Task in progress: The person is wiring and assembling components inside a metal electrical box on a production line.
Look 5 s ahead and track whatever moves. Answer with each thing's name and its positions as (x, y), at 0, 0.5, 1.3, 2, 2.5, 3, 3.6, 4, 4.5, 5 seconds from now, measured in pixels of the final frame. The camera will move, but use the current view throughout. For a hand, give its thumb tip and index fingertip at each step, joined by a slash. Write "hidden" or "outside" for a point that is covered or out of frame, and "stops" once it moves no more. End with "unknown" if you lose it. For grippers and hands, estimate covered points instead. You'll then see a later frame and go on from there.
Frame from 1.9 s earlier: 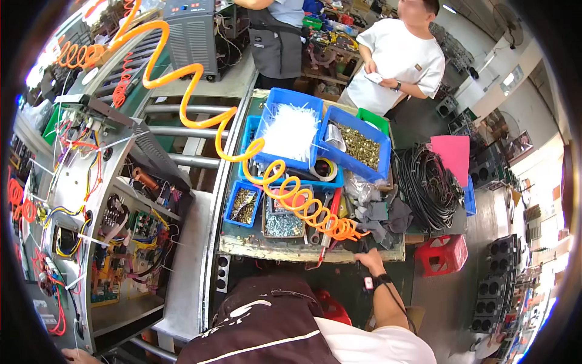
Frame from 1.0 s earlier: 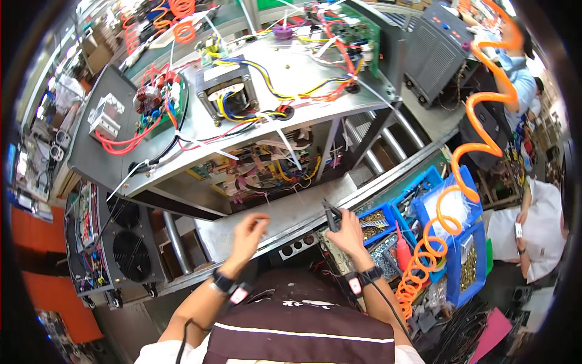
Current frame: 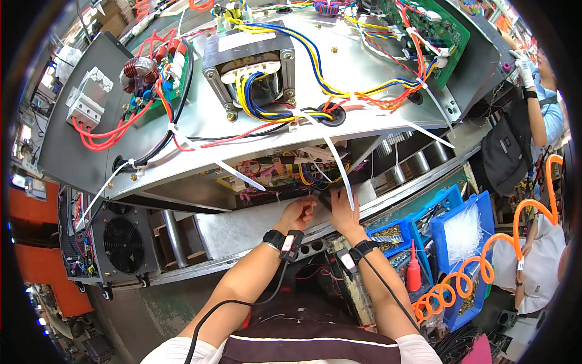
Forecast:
black-handled cutting pliers: (324, 200) (322, 210) (294, 206) (347, 210) (362, 174) (351, 172) (349, 163) (347, 158) (362, 127) (360, 122)
bunch of white zip tie offcuts: hidden (313, 216) (296, 230) (282, 241) (322, 179) (332, 150) (333, 149) (332, 146) (372, 148) (371, 133)
left hand: (310, 200)/(312, 199) (311, 226)/(312, 226) (281, 207)/(282, 209) (276, 235)/(279, 239) (324, 187)/(327, 189) (346, 159)/(347, 167) (354, 156)/(356, 161) (351, 157)/(354, 164) (372, 125)/(384, 145) (366, 129)/(374, 148)
right hand: (334, 209)/(335, 191) (328, 225)/(331, 204) (303, 217)/(305, 198) (341, 227)/(356, 207) (355, 188)/(376, 162) (343, 177)/(365, 152) (340, 175)/(356, 151) (341, 173)/(354, 151) (359, 153)/(382, 130) (356, 143)/(374, 128)

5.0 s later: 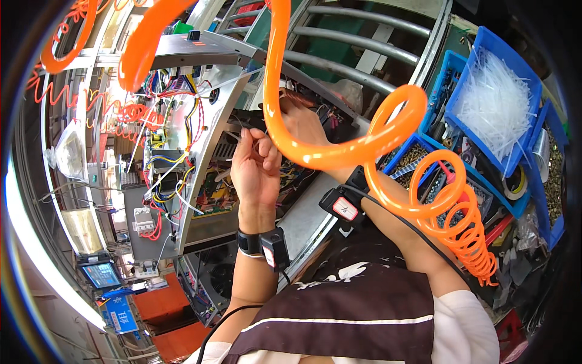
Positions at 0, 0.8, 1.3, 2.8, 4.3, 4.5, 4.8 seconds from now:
black-handled cutting pliers: (254, 118) (326, 169) (301, 171) (310, 169) (251, 161) (253, 155) (253, 163)
bunch of white zip tie offcuts: (246, 130) (280, 195) (283, 193) (295, 180) (253, 173) (246, 183) (243, 206)
left hand: (242, 130)/(258, 135) (292, 193)/(291, 191) (270, 189)/(284, 186) (283, 168)/(292, 172) (236, 160)/(244, 169) (236, 170)/(247, 183) (233, 199)/(245, 198)
right hand: (270, 130)/(270, 108) (334, 180)/(328, 155) (305, 181)/(299, 153) (315, 177)/(308, 157) (258, 157)/(240, 143) (270, 157)/(246, 143) (270, 169)/(228, 139)

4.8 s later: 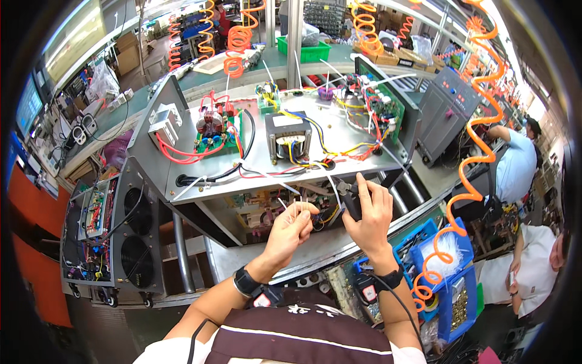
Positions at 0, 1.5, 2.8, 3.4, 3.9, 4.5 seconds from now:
black-handled cutting pliers: (350, 201) (355, 175) (294, 169) (278, 184) (229, 186) (329, 195)
bunch of white zip tie offcuts: (307, 219) (359, 193) (278, 203) (248, 223) (207, 219) (186, 223)
left hand: (307, 208)/(314, 215) (353, 187)/(358, 170) (267, 190)/(267, 173) (254, 196)/(246, 180) (206, 197)/(200, 181) (198, 203)/(203, 207)
right hand: (350, 212)/(360, 177) (356, 199)/(367, 168) (310, 179)/(302, 136) (291, 194)/(280, 156) (248, 187)/(236, 158) (317, 208)/(323, 176)

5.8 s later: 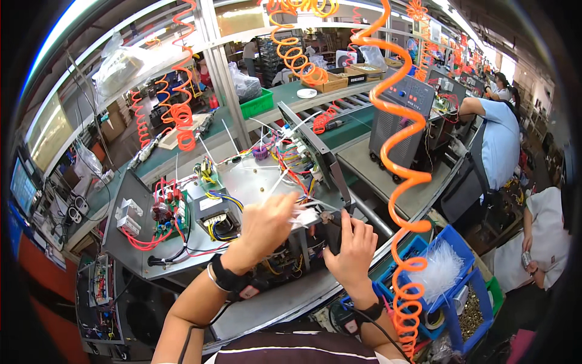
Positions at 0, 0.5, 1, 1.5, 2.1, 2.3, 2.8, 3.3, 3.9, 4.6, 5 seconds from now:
black-handled cutting pliers: (332, 229) (346, 242) (326, 225) (326, 224) (313, 201) (317, 198) (352, 161) (359, 144) (307, 136) (305, 134) (303, 132)
bunch of white zip tie offcuts: (303, 217) (312, 197) (289, 202) (289, 201) (295, 205) (297, 203) (236, 130) (319, 119) (272, 109) (273, 108) (271, 99)
left hand: (287, 210)/(295, 193) (306, 202)/(303, 197) (292, 191)/(287, 195) (283, 203)/(280, 196) (279, 207)/(285, 189) (284, 205)/(287, 189) (234, 143)/(240, 143) (315, 134)/(306, 127) (274, 121)/(270, 136) (273, 121)/(272, 134) (267, 112)/(264, 128)
right hand: (330, 247)/(345, 214) (341, 253)/(360, 225) (325, 239)/(339, 206) (328, 236)/(335, 208) (326, 204)/(322, 175) (323, 210)/(320, 175) (355, 180)/(353, 138) (374, 162)/(353, 121) (327, 142)/(310, 118) (324, 141)/(302, 115) (321, 138)/(304, 119)

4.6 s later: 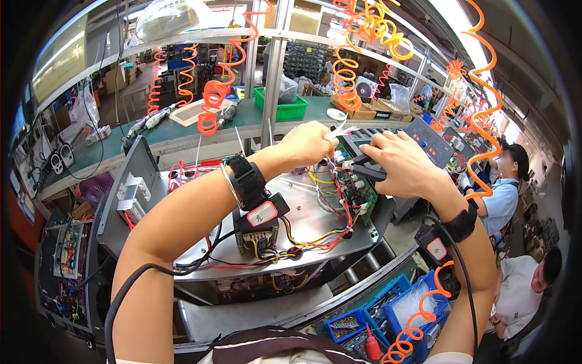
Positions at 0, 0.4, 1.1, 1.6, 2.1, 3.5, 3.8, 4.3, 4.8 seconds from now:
black-handled cutting pliers: (366, 168) (365, 166) hidden hidden (341, 134) (331, 144) (330, 146) (328, 149) (317, 147)
bunch of white zip tie offcuts: (340, 131) (338, 120) (317, 164) (319, 167) (298, 117) (327, 134) (327, 138) (320, 133) (314, 141)
left hand: (337, 144)/(329, 156) (331, 132)/(320, 145) (311, 181)/(308, 189) (309, 186)/(309, 191) (302, 131)/(293, 139) (319, 152)/(315, 156) (318, 155)/(315, 160) (318, 146)/(316, 153) (297, 154)/(296, 157)
right hand: (382, 181)/(368, 150) (381, 178)/(369, 154) (350, 184)/(342, 170) (346, 184)/(343, 172) (359, 141)/(353, 123) (348, 140)/(341, 133) (349, 142)/(343, 135) (337, 141)/(337, 139) (335, 146)/(332, 140)

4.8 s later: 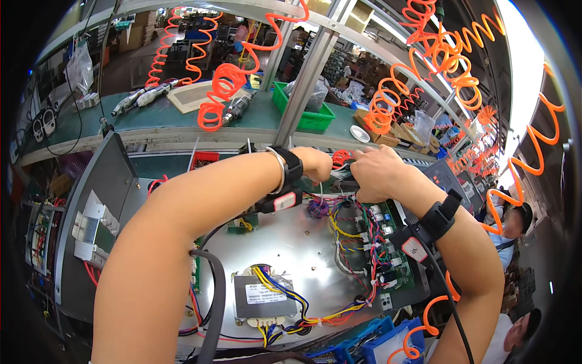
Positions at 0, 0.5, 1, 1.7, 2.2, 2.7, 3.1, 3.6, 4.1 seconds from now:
black-handled cutting pliers: (346, 183) (339, 188) (325, 175) (306, 187) (276, 184) (276, 188) (275, 189) (270, 168) (209, 173)
bunch of white zip tie offcuts: (339, 168) (331, 172) (323, 156) (299, 158) (273, 150) (266, 155) (266, 153) (270, 101) (208, 160)
left hand: (316, 180)/(313, 182) (318, 181)/(306, 184) (309, 162)/(302, 159) (282, 164)/(272, 168) (263, 163)/(248, 165) (256, 165)/(241, 165) (257, 164)/(242, 164) (269, 128)/(239, 118) (195, 169)/(185, 164)
right hand: (369, 189)/(365, 178) (359, 194)/(354, 183) (346, 184)/(345, 179) (326, 197)/(328, 186) (296, 199)/(300, 185) (295, 202)/(298, 186) (293, 203)/(297, 190) (282, 187)/(292, 172) (214, 195)/(234, 177)

